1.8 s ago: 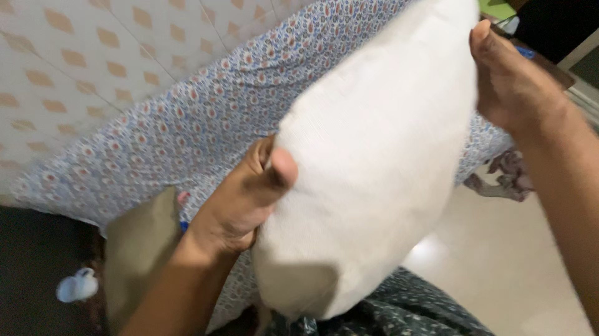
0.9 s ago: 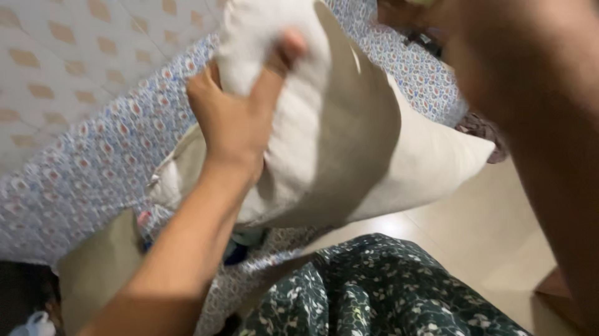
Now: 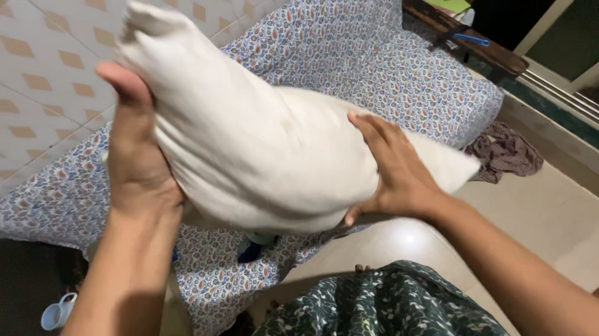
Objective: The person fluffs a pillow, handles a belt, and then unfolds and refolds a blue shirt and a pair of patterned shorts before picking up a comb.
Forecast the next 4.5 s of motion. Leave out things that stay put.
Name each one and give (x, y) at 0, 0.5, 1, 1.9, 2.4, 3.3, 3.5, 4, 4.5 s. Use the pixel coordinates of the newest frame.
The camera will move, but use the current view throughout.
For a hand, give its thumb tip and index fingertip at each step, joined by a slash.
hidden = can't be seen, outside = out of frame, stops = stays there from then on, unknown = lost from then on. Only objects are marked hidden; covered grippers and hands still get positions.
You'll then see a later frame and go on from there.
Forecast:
off-white pillow: (281, 149) (261, 154) (371, 150) (296, 130) (313, 166) (338, 122) (341, 121) (329, 137) (392, 192)
left hand: (115, 77)/(195, 50) (182, 120)/(214, 104) (218, 126)/(233, 150) (260, 64)/(262, 60) (275, 101)/(300, 114) (252, 15)/(296, 7) (252, 5)/outside outside (246, 41)/(269, 37)
right hand: (340, 222)/(349, 111) (331, 184)/(336, 183) (355, 187)/(364, 197) (306, 163)/(333, 96) (374, 55)/outside (409, 220)/(412, 221) (451, 190)/(459, 182) (456, 245)/(428, 246) outside/(569, 290)

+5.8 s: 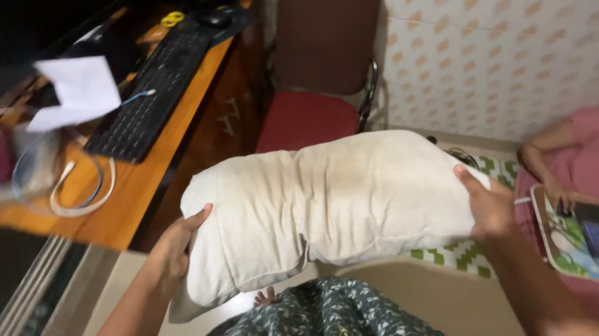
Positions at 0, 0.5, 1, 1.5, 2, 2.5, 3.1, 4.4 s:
off-white pillow: (328, 205) (356, 82) (335, 54) (341, 37) (341, 37) (341, 37) hidden hidden
left hand: (212, 206)/(219, 216) (244, 98)/(244, 107) (276, 71)/(265, 75) (279, 64)/(276, 70) (241, 104)/(242, 107) (198, 329)/(198, 313) outside unknown
right hand: (460, 168)/(456, 169) (501, 49)/(498, 56) (401, 57)/(405, 59) (349, 39)/(348, 38) (300, 59)/(293, 69) (222, 221)/(222, 233) outside outside

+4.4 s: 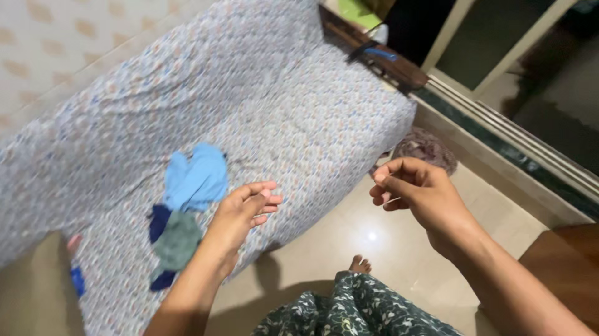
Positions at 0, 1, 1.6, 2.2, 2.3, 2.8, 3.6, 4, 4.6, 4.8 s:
black belt: (360, 49) (360, 49) (360, 49) (360, 49) (360, 49) (363, 45) outside outside outside outside
left hand: (264, 194)/(274, 188) outside outside outside outside outside outside outside outside outside
right hand: (380, 176)/(378, 180) outside outside (379, 18)/(369, 15) (376, 18)/(368, 14) (377, 24)/(374, 25) outside outside outside outside

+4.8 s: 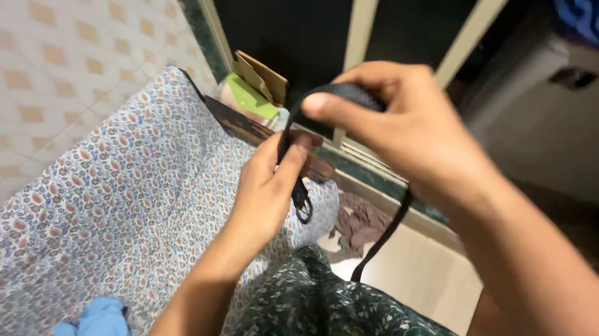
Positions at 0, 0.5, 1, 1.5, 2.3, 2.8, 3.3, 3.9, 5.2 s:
black belt: (346, 93) (293, 152) (339, 104) (286, 136) (284, 192) (303, 211) (293, 165) (274, 186) outside
left hand: (303, 143)/(312, 141) (172, 150)/(194, 160) (279, 202)/(283, 211) (197, 163)/(218, 171) (298, 244)/(228, 163) (308, 241)/(302, 220) (294, 201)/(291, 205) (234, 169)/(251, 162) outside
right hand: (320, 108)/(325, 111) (346, 221)/(354, 215) (383, 117)/(377, 102) (343, 187)/(347, 192) (312, 227)/(317, 227) (304, 231)/(313, 222) (327, 152)/(327, 149) (309, 191)/(308, 189) outside

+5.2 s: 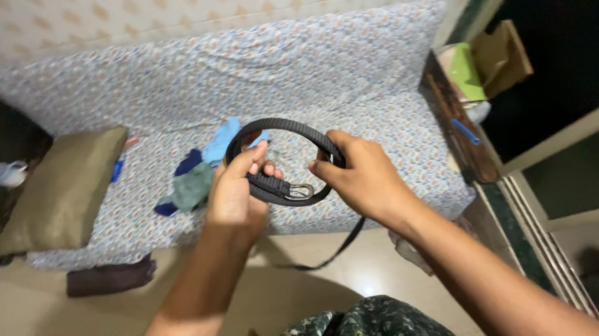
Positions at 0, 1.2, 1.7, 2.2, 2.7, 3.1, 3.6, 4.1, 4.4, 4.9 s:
black belt: (284, 161) outside outside hidden hidden hidden hidden outside outside outside
left hand: (259, 147)/(256, 139) outside outside unknown
right hand: (315, 168)/(328, 167) outside outside unknown

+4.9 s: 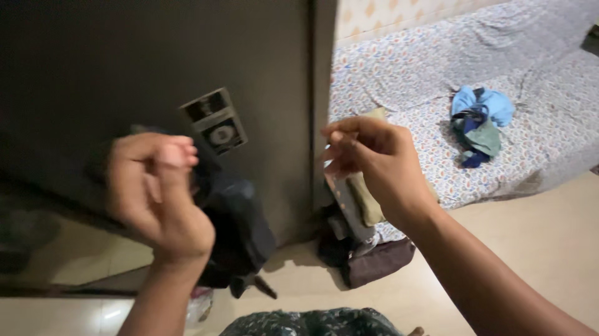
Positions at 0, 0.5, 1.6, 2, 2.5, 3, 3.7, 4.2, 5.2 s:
light blue shirt: (484, 103) (484, 103) (484, 103) (484, 103) (484, 103) (484, 103) (489, 100) (554, 94) outside
left hand: (167, 149)/(176, 153) (352, 159)/(355, 152) (468, 109)/(468, 105) (476, 111)/(474, 109) (478, 106)/(474, 104) (485, 95)/(482, 93) (478, 105)/(473, 103) (510, 102)/(483, 101) outside/(597, 51)
right hand: (338, 134)/(327, 136) (446, 185)/(431, 186) outside (588, 87)/(577, 89) (508, 113)/(503, 112) (486, 119)/(477, 117) (501, 104)/(502, 98) (568, 85)/(561, 70) outside

